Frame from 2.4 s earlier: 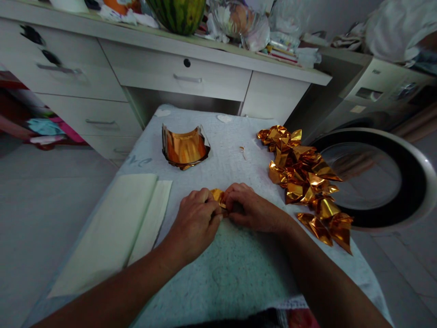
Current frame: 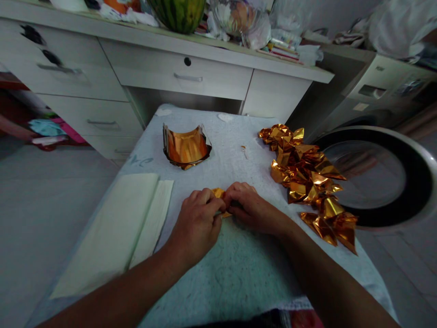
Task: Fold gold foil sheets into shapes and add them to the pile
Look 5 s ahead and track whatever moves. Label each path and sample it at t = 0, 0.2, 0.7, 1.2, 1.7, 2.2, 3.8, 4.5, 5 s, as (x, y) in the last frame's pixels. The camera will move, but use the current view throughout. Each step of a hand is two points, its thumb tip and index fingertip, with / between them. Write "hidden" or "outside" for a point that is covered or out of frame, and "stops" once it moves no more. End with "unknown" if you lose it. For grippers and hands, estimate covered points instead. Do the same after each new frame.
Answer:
left hand: (216, 214)/(225, 212) (219, 216)/(227, 218) (217, 220)/(224, 223) (216, 221)/(224, 228) (216, 222)/(223, 228) (216, 223)/(222, 229) (216, 225)/(223, 230) (218, 224)/(224, 229) (217, 220)/(220, 225)
right hand: (230, 208)/(227, 212) (229, 208)/(226, 211) (227, 212)/(226, 211) (226, 212)/(226, 211) (225, 213)/(226, 211) (226, 213)/(226, 211) (226, 212)/(225, 210) (234, 212)/(225, 211) (227, 217)/(226, 213)

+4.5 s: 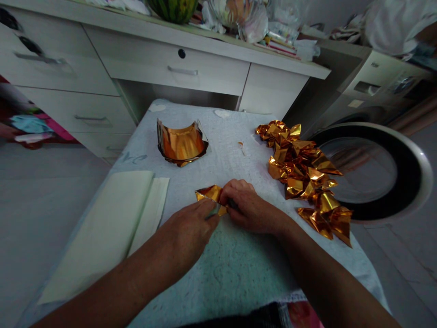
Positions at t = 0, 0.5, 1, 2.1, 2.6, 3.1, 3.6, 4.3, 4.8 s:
left hand: (216, 222)/(222, 226) (215, 217)/(218, 223) (197, 194)/(204, 190) (205, 199)/(210, 198) (208, 204)/(213, 200) (209, 201)/(213, 202) (209, 201)/(214, 208) (213, 205)/(220, 205) (213, 202)/(214, 201)
right hand: (232, 209)/(223, 208) (225, 214)/(223, 210) (224, 211)/(227, 210) (226, 204)/(226, 209) (236, 198)/(233, 203) (231, 201)/(226, 204) (230, 201)/(225, 204) (228, 198)/(226, 203) (228, 196)/(231, 202)

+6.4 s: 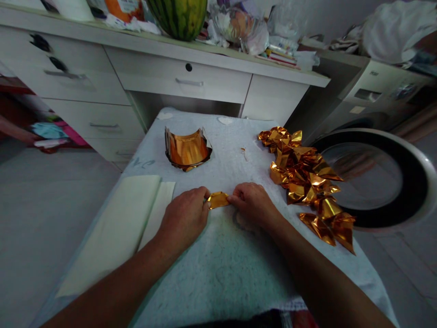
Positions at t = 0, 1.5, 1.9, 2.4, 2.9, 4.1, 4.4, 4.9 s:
left hand: (208, 203)/(209, 204) (216, 207)/(225, 203) (214, 208)/(224, 203) (215, 209)/(223, 205) (215, 208)/(226, 203) (204, 206)/(210, 204) stops
right hand: (228, 196)/(235, 203) (234, 195)/(235, 191) (237, 194)/(234, 192) (238, 196)/(234, 192) (232, 198)/(226, 196) (213, 205)/(220, 195) (220, 203)/(220, 193) (228, 199)/(229, 187)

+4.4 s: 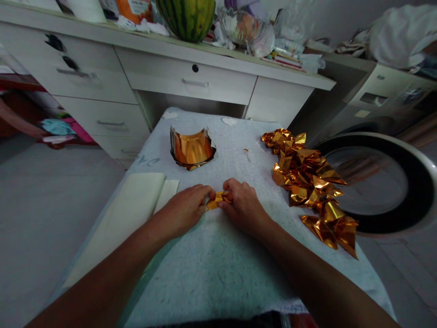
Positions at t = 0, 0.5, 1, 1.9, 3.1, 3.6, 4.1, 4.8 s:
folded gold foil piece: (217, 200) (218, 200) (220, 201) (221, 196) (221, 197) (221, 192) (224, 193) (224, 196)
left hand: (204, 204)/(212, 205) (204, 205)/(212, 207) (201, 206)/(212, 206) (215, 195)/(218, 197) (216, 197)/(219, 198) (216, 195)/(222, 191) (216, 195)/(220, 187) (214, 198)/(222, 190)
right hand: (223, 202)/(223, 193) (231, 199)/(232, 187) (242, 192)/(241, 189) (228, 198)/(226, 202) (232, 198)/(228, 199) (235, 194)/(230, 192) (234, 196)/(228, 192) (234, 193)/(227, 193)

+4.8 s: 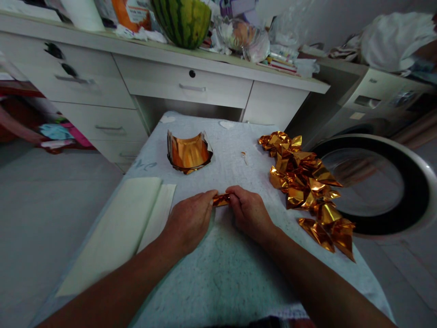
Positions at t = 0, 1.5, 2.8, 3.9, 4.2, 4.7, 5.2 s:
left hand: (211, 202)/(219, 194) (208, 201)/(217, 195) (210, 205)/(219, 203) (213, 204)/(218, 206) (212, 204)/(216, 206) stops

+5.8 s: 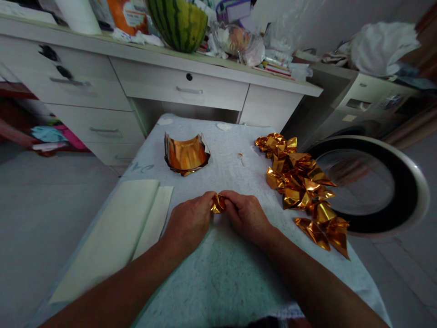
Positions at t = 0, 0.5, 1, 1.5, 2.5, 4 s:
folded gold foil piece: (218, 203) (219, 202) (218, 201) (217, 198) (243, 169) (274, 178)
left hand: (211, 202)/(215, 204) (211, 202)/(217, 201) (209, 202)/(216, 200) (206, 197)/(211, 195) (208, 197)/(209, 183) (211, 206)/(215, 196)
right hand: (226, 202)/(217, 202) (228, 203)/(220, 195) (229, 202)/(222, 201) (230, 206)/(220, 198) (252, 181)/(249, 180) (245, 185)/(238, 183)

